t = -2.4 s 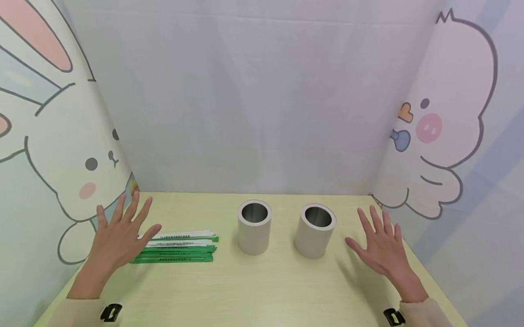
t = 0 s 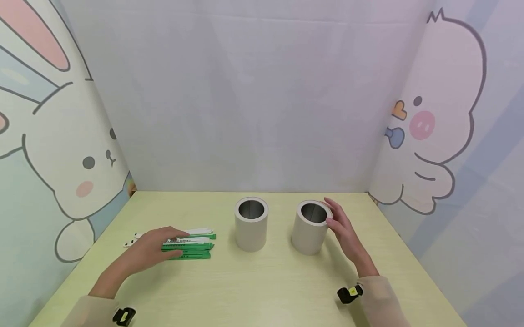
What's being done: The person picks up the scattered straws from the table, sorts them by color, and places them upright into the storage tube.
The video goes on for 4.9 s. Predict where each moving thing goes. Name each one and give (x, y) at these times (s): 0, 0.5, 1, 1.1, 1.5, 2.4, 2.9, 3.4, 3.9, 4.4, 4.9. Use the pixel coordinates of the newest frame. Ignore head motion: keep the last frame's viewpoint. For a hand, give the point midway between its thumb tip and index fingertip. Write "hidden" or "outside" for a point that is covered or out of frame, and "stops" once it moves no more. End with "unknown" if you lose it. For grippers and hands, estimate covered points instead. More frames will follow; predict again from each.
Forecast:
green wrapped straw: (174, 257) (174, 257) (174, 257) (181, 255) (174, 256) (216, 224) (267, 191) (301, 171) (306, 190) (310, 197) (310, 197)
left hand: (182, 249) (180, 260) (181, 263) (180, 263) (180, 261) (219, 215) (266, 180) (302, 161) (307, 186) (299, 187) (243, 190)

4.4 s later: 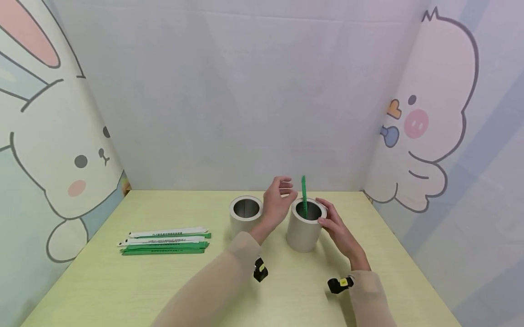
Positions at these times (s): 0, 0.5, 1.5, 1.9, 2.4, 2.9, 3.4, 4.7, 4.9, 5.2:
green wrapped straw: (163, 253) (163, 253) (163, 253) (173, 250) (173, 250) (192, 245) (229, 226) (293, 187) (302, 196) (302, 196)
left hand: (294, 186) (237, 189) (174, 258) (176, 254) (180, 252) (201, 240) (233, 214) (293, 184) (291, 188) (284, 184)

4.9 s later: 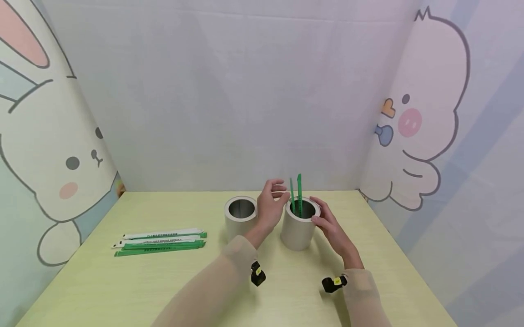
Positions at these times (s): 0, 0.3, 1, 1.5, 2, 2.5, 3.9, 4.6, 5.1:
green wrapped straw: (163, 247) (163, 247) (163, 247) (163, 247) (171, 246) (171, 247) (222, 215) (276, 164) (289, 183)
left hand: (286, 187) (279, 184) (190, 229) (172, 250) (173, 251) (173, 253) (227, 204) (275, 156) (289, 179)

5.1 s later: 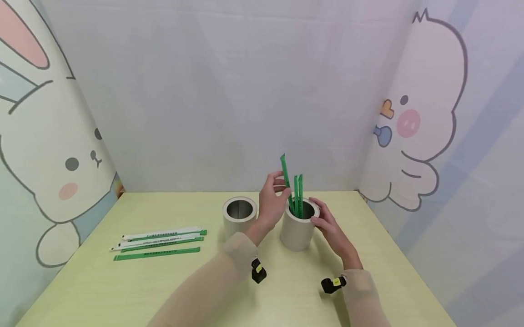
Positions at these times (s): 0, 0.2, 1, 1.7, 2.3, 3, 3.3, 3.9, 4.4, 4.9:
green wrapped straw: (288, 183) (290, 193) (294, 195) (294, 195) (294, 195) (294, 195) (294, 195) (294, 195) hidden hidden
green wrapped straw: (157, 253) (157, 253) (157, 253) (157, 253) (167, 250) (202, 240) (235, 229) (275, 179) (293, 171) (290, 189)
left hand: (288, 179) (287, 186) (218, 199) (170, 251) (167, 255) (202, 244) (233, 229) (274, 172) (290, 164) (289, 188)

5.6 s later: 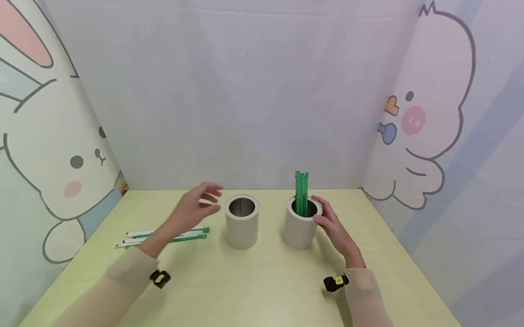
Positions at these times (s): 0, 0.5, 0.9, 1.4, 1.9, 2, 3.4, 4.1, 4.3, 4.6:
green wrapped straw: (172, 241) (172, 241) (169, 240) (171, 242) (193, 233) (203, 230) (293, 169) hidden hidden hidden
left hand: (220, 201) (177, 243) (171, 247) (173, 248) (195, 236) (204, 231) (293, 165) (279, 177) (253, 180) (211, 205)

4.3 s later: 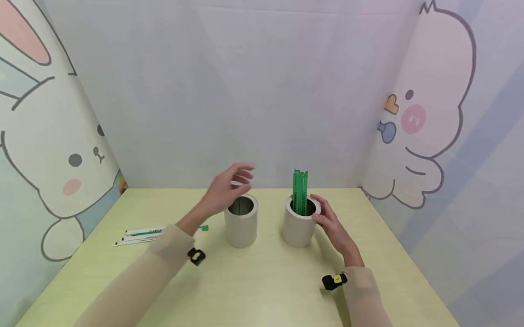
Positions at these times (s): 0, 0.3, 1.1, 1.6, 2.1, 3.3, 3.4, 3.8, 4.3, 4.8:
green wrapped straw: (161, 233) (161, 233) (161, 233) (174, 228) (174, 229) (221, 183) (231, 181) (269, 162) (291, 176) hidden
left hand: (252, 179) (210, 204) (171, 233) (172, 232) (174, 233) (219, 179) (229, 175) (269, 159) (291, 174) (291, 183)

